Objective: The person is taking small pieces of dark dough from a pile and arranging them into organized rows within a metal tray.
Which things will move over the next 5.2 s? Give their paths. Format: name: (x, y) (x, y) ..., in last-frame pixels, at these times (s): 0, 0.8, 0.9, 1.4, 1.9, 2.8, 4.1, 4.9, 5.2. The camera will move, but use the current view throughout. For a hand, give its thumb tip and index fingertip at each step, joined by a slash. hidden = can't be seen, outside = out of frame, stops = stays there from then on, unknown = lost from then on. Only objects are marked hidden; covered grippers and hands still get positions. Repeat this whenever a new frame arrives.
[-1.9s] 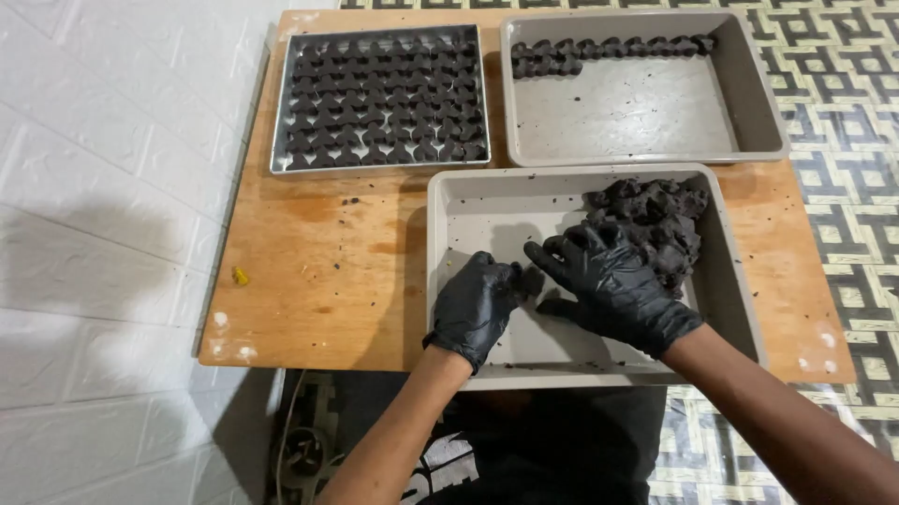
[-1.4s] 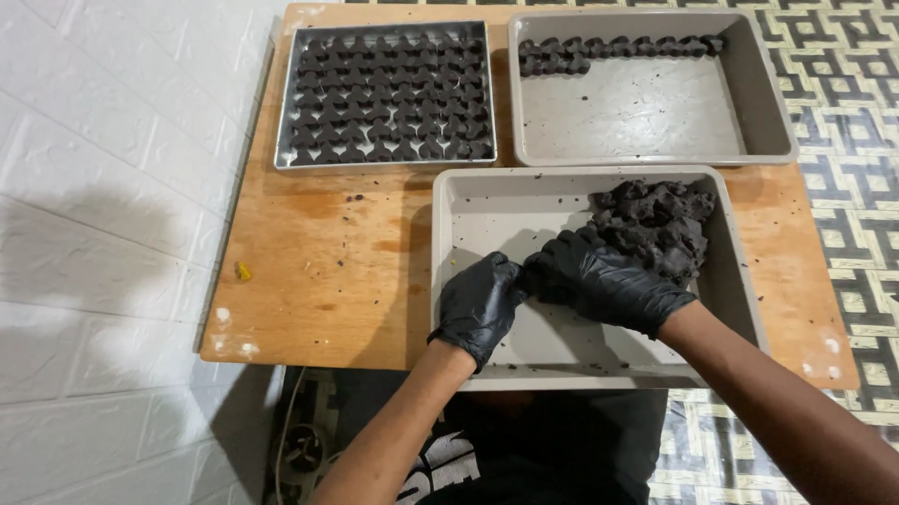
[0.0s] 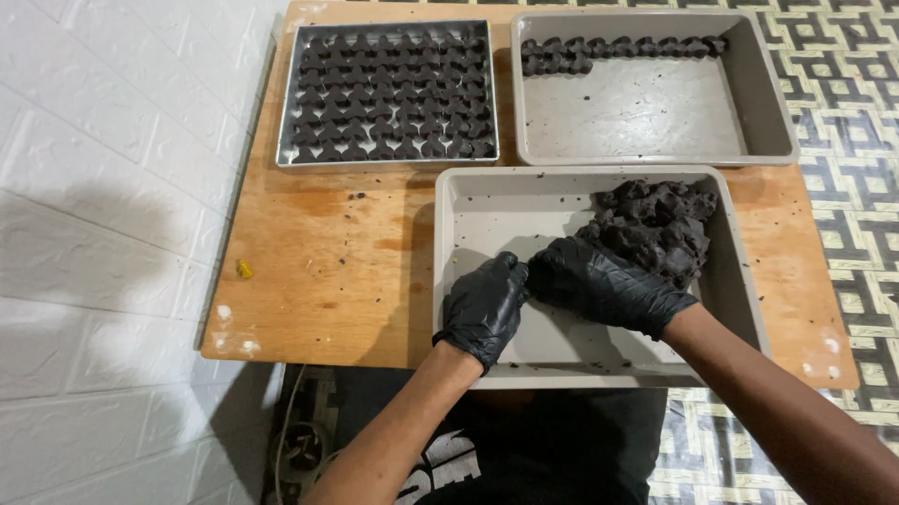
small metal cookie cutter: hidden hidden hidden (539, 269) (512, 243) (518, 243) (523, 240) (516, 233) (513, 228)
small shaped dark dough piece: hidden hidden hidden (523, 270) (528, 272) (547, 239) (603, 58) (604, 48) (604, 48)
left hand: (524, 287)/(522, 262) (527, 287)/(522, 258) (531, 284)/(524, 253) (542, 281)/(536, 260) (510, 242)/(501, 233) (516, 242)/(504, 233) (514, 247)/(515, 228) (510, 238)/(512, 217) (506, 237)/(503, 203)
right hand: (535, 299)/(528, 254) (536, 296)/(538, 270) (533, 295)/(538, 273) (532, 282)/(543, 259) (522, 294)/(530, 279) (541, 251)/(541, 233) (596, 69)/(599, 49) (601, 93)/(595, 73) (593, 237)/(580, 206)

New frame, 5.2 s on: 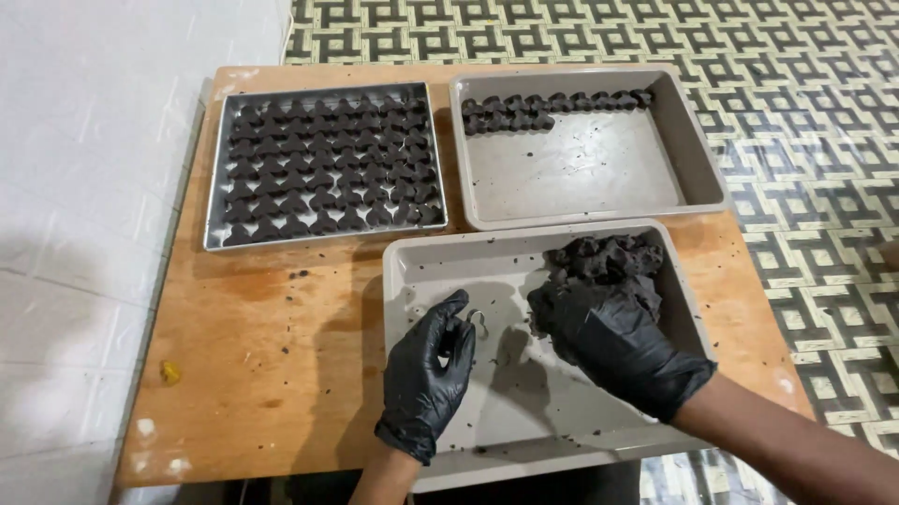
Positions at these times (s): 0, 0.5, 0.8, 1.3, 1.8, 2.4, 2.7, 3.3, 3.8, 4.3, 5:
small metal cookie cutter: (476, 323) (474, 325) (483, 331) (455, 335) (456, 332) (446, 328) (451, 331) (473, 343) (469, 340) (464, 336) (496, 354)
small dark dough lump: hidden (535, 294) (534, 327) (528, 326) (495, 301) (470, 383) (491, 404) (534, 345) (514, 322) (491, 323) (513, 350)
left hand: (470, 333)/(464, 298) (469, 333)/(462, 297) (476, 337)/(478, 308) (447, 329)/(452, 297) (443, 334)/(453, 302) (432, 330)/(441, 301) (437, 333)/(449, 300) (466, 345)/(478, 309) (473, 353)/(476, 317) (457, 342)/(456, 302) (484, 367)/(486, 325)
right hand: (556, 318)/(540, 289) (539, 320)/(519, 298) (553, 338)/(537, 330) (519, 340)/(517, 310) (501, 334)/(478, 302) (476, 406)/(456, 389) (511, 407)/(481, 411) (542, 363)/(526, 339) (523, 336)/(503, 316) (503, 336)/(478, 325) (515, 334)/(492, 320)

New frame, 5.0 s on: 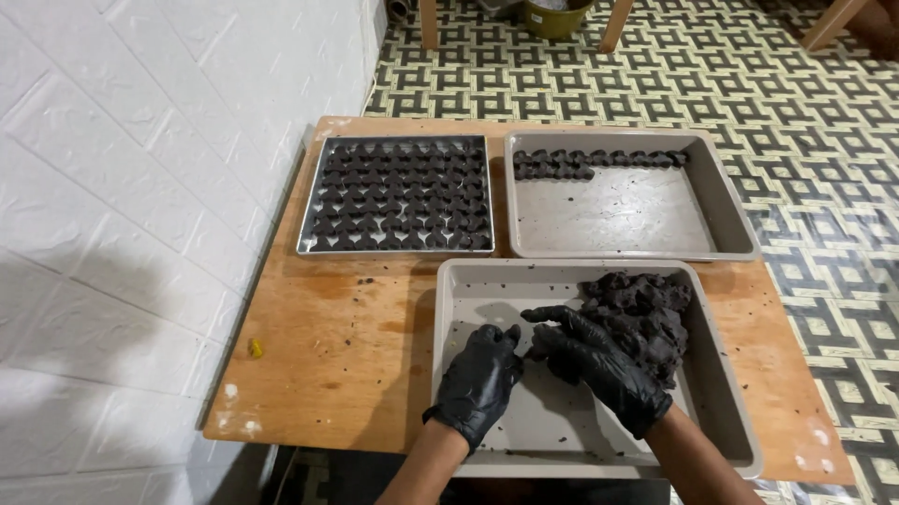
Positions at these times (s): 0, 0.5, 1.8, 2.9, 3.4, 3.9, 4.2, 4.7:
small dark dough lump: (541, 345) (544, 348) (520, 354) (526, 359) (527, 355) (525, 358) (528, 348) (521, 357)
left hand: (512, 367)/(518, 329) (522, 371)/(529, 347) (525, 367)/(522, 344) (516, 372)/(525, 371) (518, 369)/(524, 340) (519, 371)/(527, 367) (520, 375)/(529, 342) (515, 377)/(523, 353)
right hand: (544, 329)/(524, 318) (550, 333)/(531, 322) (512, 366)/(501, 348) (533, 365)/(527, 353) (529, 359)/(527, 353) (529, 375)/(532, 371) (534, 375)/(525, 354) (527, 369)/(519, 353)

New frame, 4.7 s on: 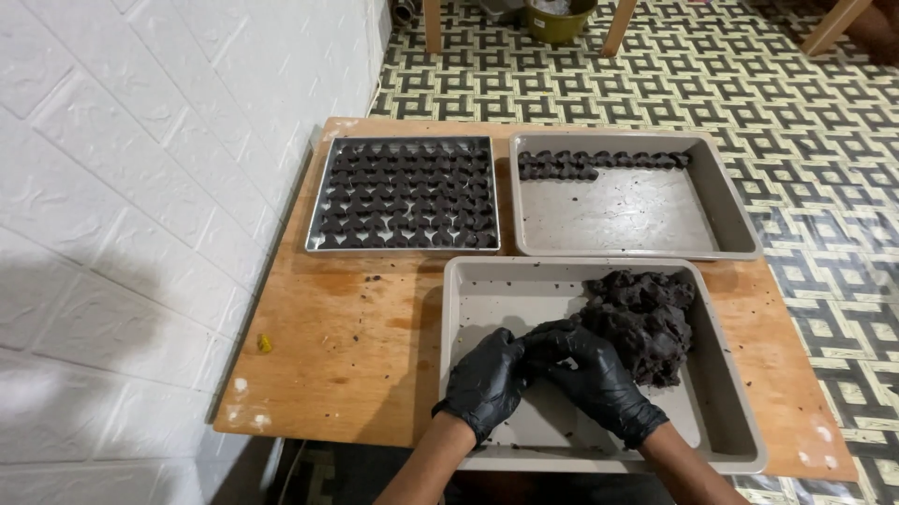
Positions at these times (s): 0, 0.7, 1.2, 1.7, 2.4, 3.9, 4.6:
small dark dough lump: (527, 352) (532, 350) (534, 358) (533, 355) (532, 356) (543, 365) (536, 357)
right hand: (534, 362)/(526, 346) (543, 359)/(522, 354) (538, 360)/(535, 354) (538, 361)/(531, 340) (537, 365)/(529, 361) (564, 372)/(565, 391) (552, 385)/(543, 363)

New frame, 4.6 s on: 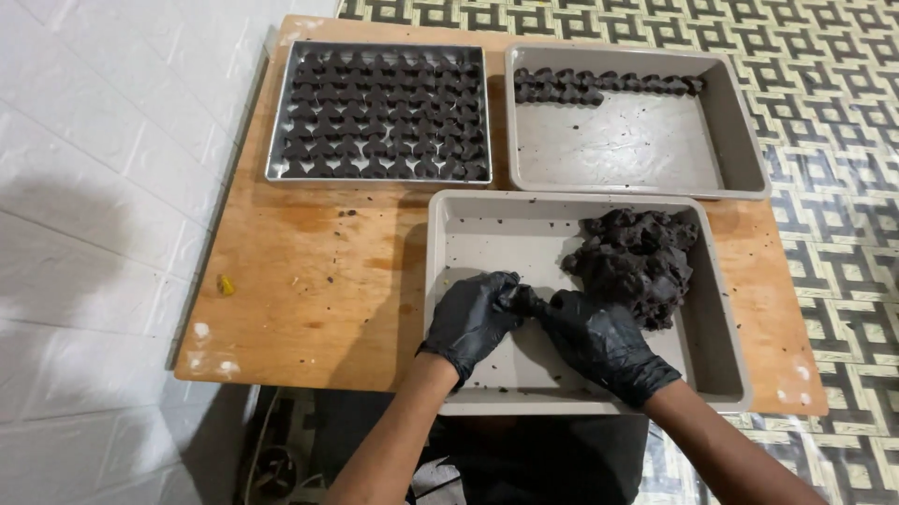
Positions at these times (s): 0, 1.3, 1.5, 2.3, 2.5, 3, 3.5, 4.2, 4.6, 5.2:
left hand: (525, 313)/(519, 291) (521, 317)/(526, 296) (519, 319)/(523, 295) (529, 307)/(523, 290) (526, 307)/(519, 287) (518, 319)/(514, 292) (520, 331)/(511, 303) (515, 322)/(515, 313) (510, 313)/(508, 302) (513, 326)/(510, 295)
right hand: (542, 327)/(533, 305) (525, 307)/(526, 295) (540, 311)/(536, 293) (540, 315)/(533, 298) (533, 321)/(525, 303) (528, 320)/(529, 299) (526, 319)/(527, 295) (547, 321)/(534, 298) (538, 338)/(524, 313) (547, 310)/(539, 282)

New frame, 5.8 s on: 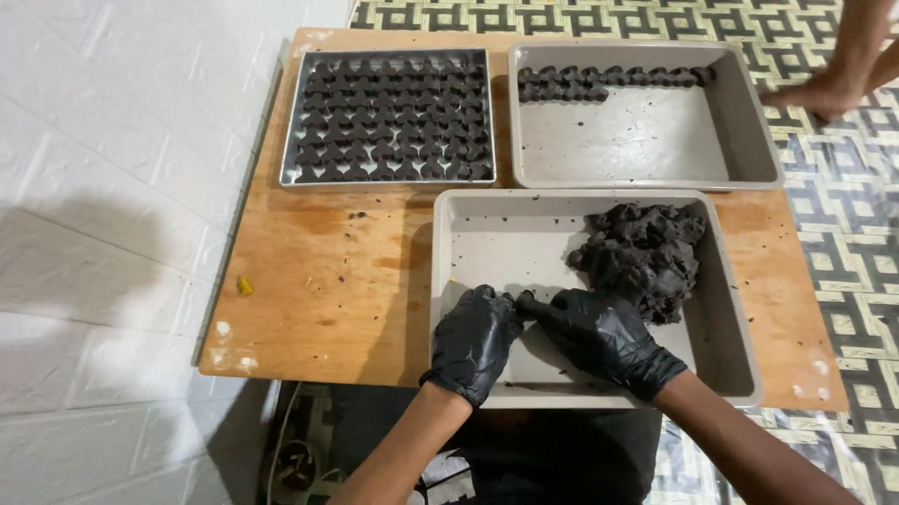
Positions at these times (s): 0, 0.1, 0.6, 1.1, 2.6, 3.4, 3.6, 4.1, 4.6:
small metal cookie cutter: (520, 304) (520, 306) (525, 305) (532, 306) (530, 289) hidden hidden hidden hidden
small dark dough lump: (524, 302) (525, 303) (529, 304) (534, 305) (532, 286) (538, 289) (540, 288) (525, 293) (516, 296)
left hand: (515, 321)/(511, 309) (515, 319)/(511, 312) (520, 310)/(516, 308) (521, 305)/(516, 302) (529, 318)/(527, 304) (522, 313)/(532, 287) (520, 321)/(528, 291) (529, 309)/(520, 291) (519, 319)/(498, 273)
right hand: (543, 327)/(528, 306) (539, 317)/(527, 292) (536, 319)/(528, 301) (553, 305)/(549, 291) (547, 296)/(537, 274) (537, 295)/(536, 300) (549, 288)/(543, 292) (526, 310)/(519, 281) (515, 316)/(506, 301)

